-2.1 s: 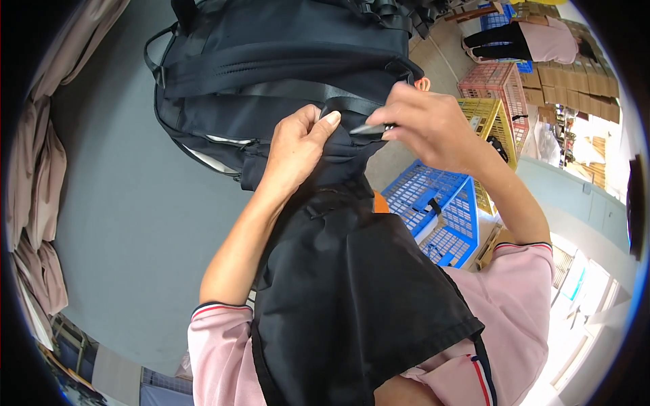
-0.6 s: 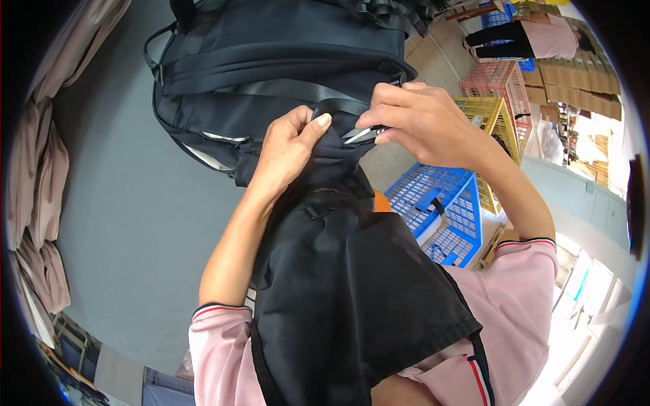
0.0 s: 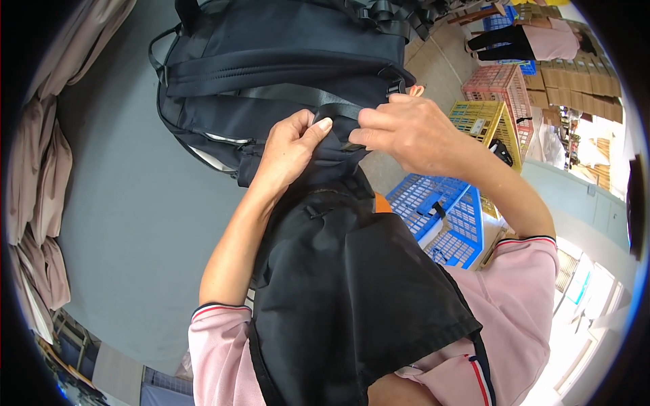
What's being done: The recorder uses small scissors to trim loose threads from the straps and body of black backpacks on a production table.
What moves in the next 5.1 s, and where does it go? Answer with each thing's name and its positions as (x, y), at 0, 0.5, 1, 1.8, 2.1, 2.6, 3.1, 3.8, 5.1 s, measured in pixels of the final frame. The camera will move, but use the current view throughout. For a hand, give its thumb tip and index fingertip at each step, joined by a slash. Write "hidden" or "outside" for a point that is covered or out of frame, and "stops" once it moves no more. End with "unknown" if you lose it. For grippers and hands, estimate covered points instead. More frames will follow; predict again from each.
black backpack: (283, 86) (285, 86) (284, 86) (268, 94) (241, 139) (246, 137) (245, 137) (247, 153) (245, 155)
small thread scissors with orange cord: (364, 145) (364, 143) (364, 146) (326, 230) (410, 162) (397, 175) (424, 145) (349, 99) (398, 172)
left hand: (329, 120)/(310, 140) (329, 120)/(311, 140) (328, 123)/(315, 140) (189, 173)/(229, 189) (107, 247)/(121, 222) (297, 168)/(292, 157) (326, 145)/(317, 137) (354, 191)/(333, 172) (346, 194)/(326, 170)
right hand: (378, 145)/(368, 141) (378, 146)/(363, 136) (377, 150)/(364, 138) (323, 217)/(302, 214) (389, 152)/(374, 154) (381, 167)/(373, 164) (411, 133)/(403, 131) (321, 117)/(317, 89) (379, 174)/(391, 161)

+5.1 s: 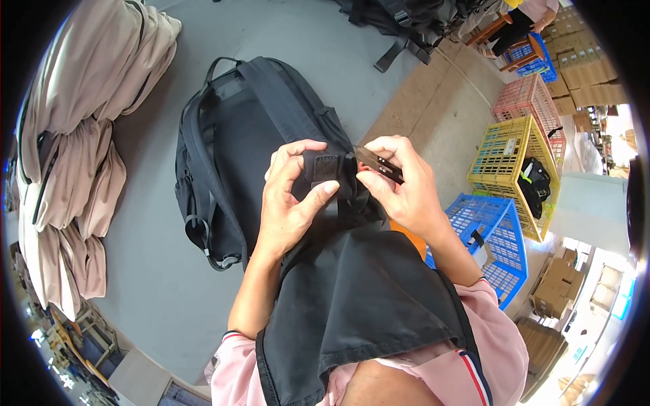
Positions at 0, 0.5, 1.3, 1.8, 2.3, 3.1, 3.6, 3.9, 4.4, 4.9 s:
black backpack: (259, 162) (260, 163) (258, 163) (261, 166) (261, 165) (257, 162) (257, 163) (257, 166) (276, 171) (276, 161)
small thread scissors with orange cord: (379, 164) (361, 165) (352, 168) (333, 143) (337, 133) (343, 166) (350, 162) (350, 158) (382, 182) (393, 108)
left hand: (338, 188)/(321, 171) (338, 185)/(323, 163) (342, 191)/(332, 170) (324, 194)/(348, 202) (347, 205)/(318, 203) (331, 191)/(324, 169) (330, 191)/(321, 168) (331, 191)/(319, 167) (358, 79)/(355, 62) (347, 83)/(360, 73)
right hand: (362, 167)/(372, 156) (359, 175)/(364, 160) (353, 176)/(357, 158) (324, 152)/(317, 139) (321, 143)/(311, 134) (346, 172)/(346, 155) (345, 170)/(347, 155) (346, 165)/(347, 152) (357, 181)/(374, 158) (374, 105)/(382, 102)

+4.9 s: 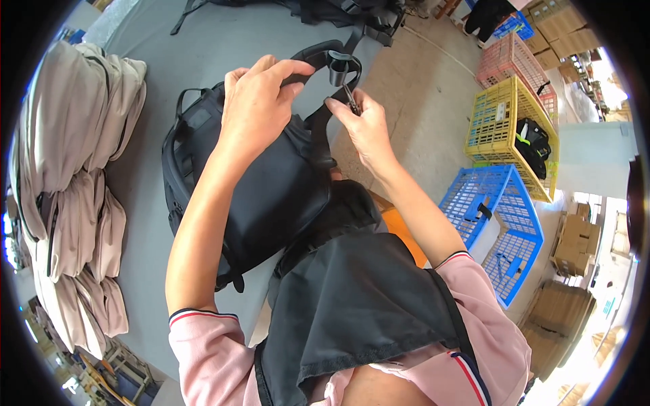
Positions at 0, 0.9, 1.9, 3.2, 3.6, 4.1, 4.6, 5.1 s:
small thread scissors with orange cord: (351, 100) (372, 114) (367, 160) (381, 142) (375, 136) (353, 159) (366, 192) (342, 197)
left hand: (294, 88)/(306, 75) (321, 139)/(327, 162) (343, 164)/(341, 159) (346, 170)/(343, 167) (344, 164)/(325, 140) (339, 160)/(320, 129) (287, 148)/(290, 128) (320, 171)/(318, 158)
right hand: (329, 102)/(340, 96) (361, 118)/(347, 121) (372, 169)/(370, 149) (362, 144)/(360, 151) (361, 146)/(358, 145) (355, 169)/(355, 151) (346, 187)/(350, 185) (322, 205)/(335, 186)

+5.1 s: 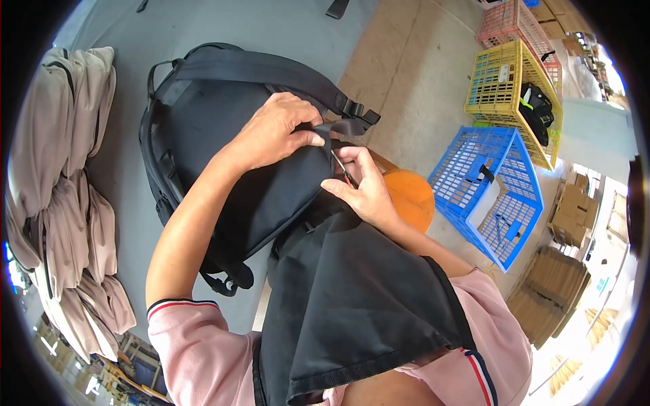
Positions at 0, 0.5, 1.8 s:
black backpack: (236, 160) (244, 171) (224, 175)
small thread scissors with orange cord: (345, 171) (362, 139) (368, 167)
left hand: (318, 142)/(315, 127) (321, 111)/(310, 121) (272, 136)/(267, 129)
right hand: (323, 182)/(336, 157) (325, 168)/(331, 142) (343, 165)/(350, 155)

